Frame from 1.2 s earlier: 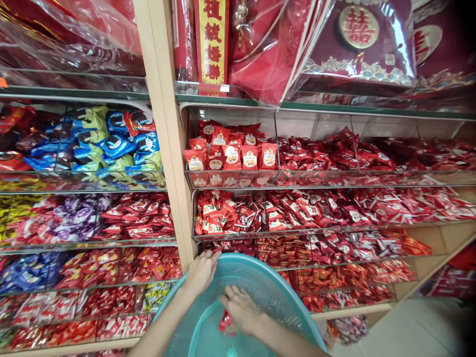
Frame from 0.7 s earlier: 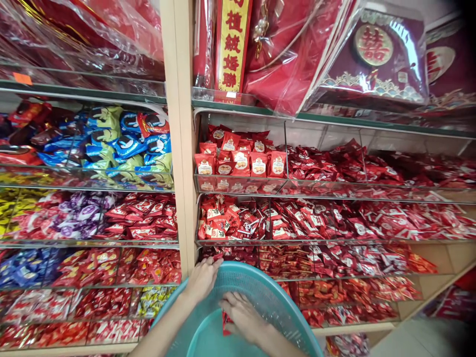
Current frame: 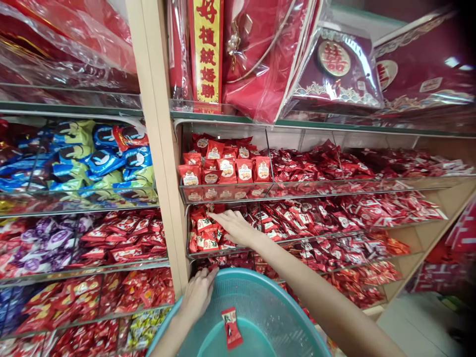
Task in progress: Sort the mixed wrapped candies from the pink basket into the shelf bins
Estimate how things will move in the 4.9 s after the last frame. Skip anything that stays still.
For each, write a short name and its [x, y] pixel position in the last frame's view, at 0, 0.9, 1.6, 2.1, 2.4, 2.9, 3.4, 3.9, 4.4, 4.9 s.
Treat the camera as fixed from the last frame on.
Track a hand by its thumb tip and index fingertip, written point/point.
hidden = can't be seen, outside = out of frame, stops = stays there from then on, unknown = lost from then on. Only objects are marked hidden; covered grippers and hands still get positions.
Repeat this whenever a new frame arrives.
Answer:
teal plastic basket: [238, 322] [237, 320] [243, 351] [243, 339] [245, 332] [238, 327] [237, 331] [241, 330] [240, 328] [240, 345]
red wrapped candy with cream label: hidden [237, 242] [245, 335] [247, 343] [246, 333] stops
red wrapped candy with cream label: hidden hidden hidden hidden hidden hidden hidden hidden [206, 223] [223, 251]
left hand: [211, 281]/[218, 267] [220, 272]/[227, 262] [223, 279]/[232, 270] [227, 277]/[235, 270] [226, 271]/[234, 265] [220, 273]/[229, 267] [214, 277]/[223, 277] [215, 277]/[223, 277] [216, 277]/[224, 273] [216, 276]/[223, 269]
right hand: [228, 231]/[210, 213] [241, 256]/[240, 229] [248, 339]/[255, 314] [256, 333]/[256, 311] [252, 309]/[254, 302] [221, 252]/[221, 258] [199, 221]/[205, 211] [196, 219]/[208, 214] [204, 221]/[210, 215] [226, 264]/[230, 241]

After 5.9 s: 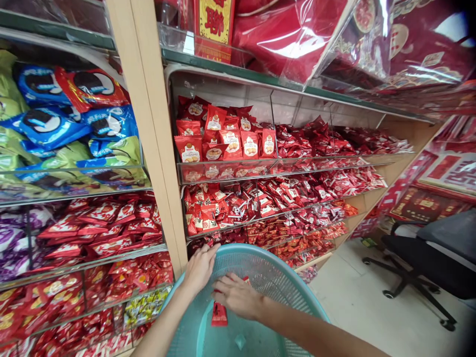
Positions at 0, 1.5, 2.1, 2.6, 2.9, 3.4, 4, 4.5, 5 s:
teal plastic basket: [242, 305] [251, 301] [246, 300] [249, 299] [249, 298] [250, 294] [243, 288] [242, 287] [241, 294]
red wrapped candy with cream label: [219, 312] [223, 302] stops
red wrapped candy with cream label: hidden [211, 210] [235, 270] [242, 284] stops
red wrapped candy with cream label: hidden hidden hidden hidden hidden hidden hidden [222, 194] [232, 230]
right hand: [219, 302]/[215, 298] [210, 206]/[211, 209] [244, 252]/[247, 260] [248, 276]/[252, 276] [249, 277]/[253, 279] [245, 285]/[252, 288] [214, 198]/[221, 188] [222, 196]/[224, 186] [241, 220]/[233, 232]

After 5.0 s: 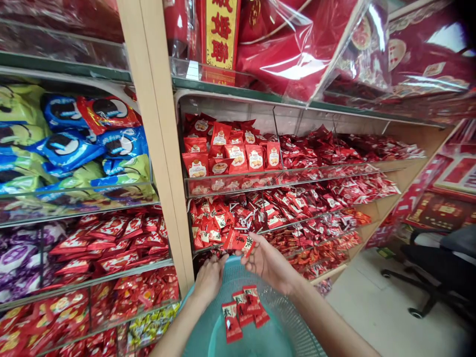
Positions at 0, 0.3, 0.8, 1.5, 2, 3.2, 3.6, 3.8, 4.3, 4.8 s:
teal plastic basket: [251, 313] [255, 319] [258, 317] [261, 316] [257, 311] [256, 321] [262, 322] [261, 321] [262, 318] [261, 315]
red wrapped candy with cream label: [240, 243] [242, 292] [238, 299] stops
red wrapped candy with cream label: hidden hidden hidden hidden hidden [251, 257] [251, 288] [247, 287] stops
right hand: [249, 233]/[241, 245] [243, 267]/[249, 282] [237, 289]/[240, 291] [237, 305]/[234, 291] [228, 225]/[223, 215] [249, 272]/[251, 251] [253, 294]/[251, 276] [250, 293]/[247, 277] [249, 289]/[246, 276] [247, 287]/[249, 278]

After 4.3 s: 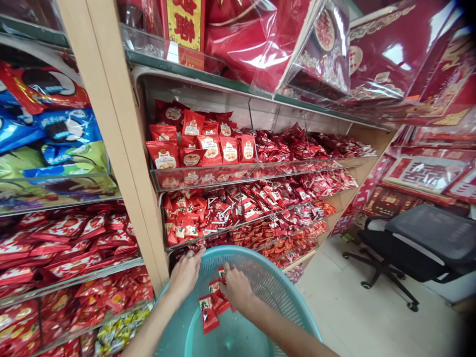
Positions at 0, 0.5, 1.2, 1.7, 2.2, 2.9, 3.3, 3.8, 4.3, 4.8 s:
teal plastic basket: [237, 307] [236, 305] [225, 299] [226, 301] [229, 304] [237, 309] [238, 310] [237, 305] [236, 299] [233, 295]
red wrapped candy with cream label: hidden hidden [190, 228] [192, 227] [205, 243] [210, 315] [207, 322] [206, 322] [207, 317] [207, 317]
right hand: [225, 282]/[224, 269] [223, 280]/[226, 271] [186, 213]/[185, 218] [188, 216]/[190, 222] [215, 237]/[213, 235] [215, 306]/[220, 308] [209, 315]/[212, 315] [204, 339]/[204, 317] [211, 308]/[212, 303] [197, 216]/[197, 213]

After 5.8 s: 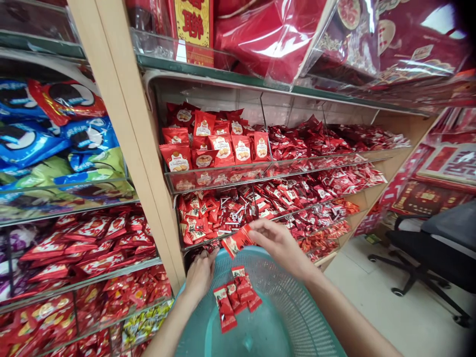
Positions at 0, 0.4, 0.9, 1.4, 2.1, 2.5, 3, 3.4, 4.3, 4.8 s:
teal plastic basket: [256, 308] [258, 308] [255, 310] [255, 311] [254, 309] [254, 309] [254, 310] [254, 308] [247, 300] [249, 305]
red wrapped candy with cream label: [237, 241] [231, 297] [224, 295] stops
red wrapped candy with cream label: hidden hidden hidden hidden hidden hidden hidden hidden [191, 230] [220, 238]
right hand: [249, 233]/[247, 234] [238, 292]/[244, 295] [231, 305]/[233, 298] [228, 309]/[235, 299] [232, 319]/[216, 275] [237, 307]/[226, 269] [233, 314]/[225, 276] [234, 314]/[225, 278] [188, 224]/[188, 230] [229, 228]/[228, 236]

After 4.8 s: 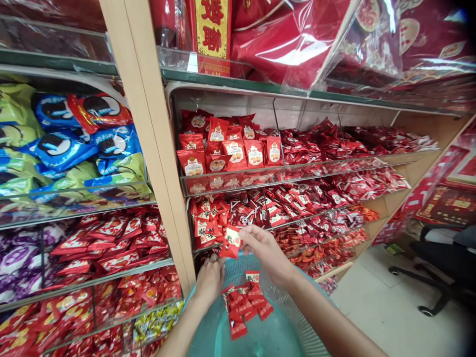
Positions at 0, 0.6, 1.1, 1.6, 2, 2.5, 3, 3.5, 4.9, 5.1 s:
teal plastic basket: [259, 311] [265, 315] [264, 315] [266, 315] [266, 315] [266, 317] [266, 319] [266, 319] [258, 299] [252, 298]
red wrapped candy with cream label: [231, 241] [241, 271] [236, 263] [237, 264] [240, 267] [241, 280] [251, 276] [243, 278] [242, 287] [242, 287]
left hand: [222, 264]/[227, 253] [229, 264]/[231, 268] [235, 277]/[230, 278] [233, 274]/[228, 278] [233, 277]/[230, 279] [231, 284]/[230, 281] stops
right hand: [241, 231]/[239, 240] [251, 264]/[253, 268] [248, 265]/[249, 267] [250, 264]/[249, 266] [252, 263]/[251, 267] [249, 273]/[247, 265] [254, 272]/[255, 269] [242, 277]/[240, 268] [218, 222]/[219, 229] [206, 203]/[210, 211]

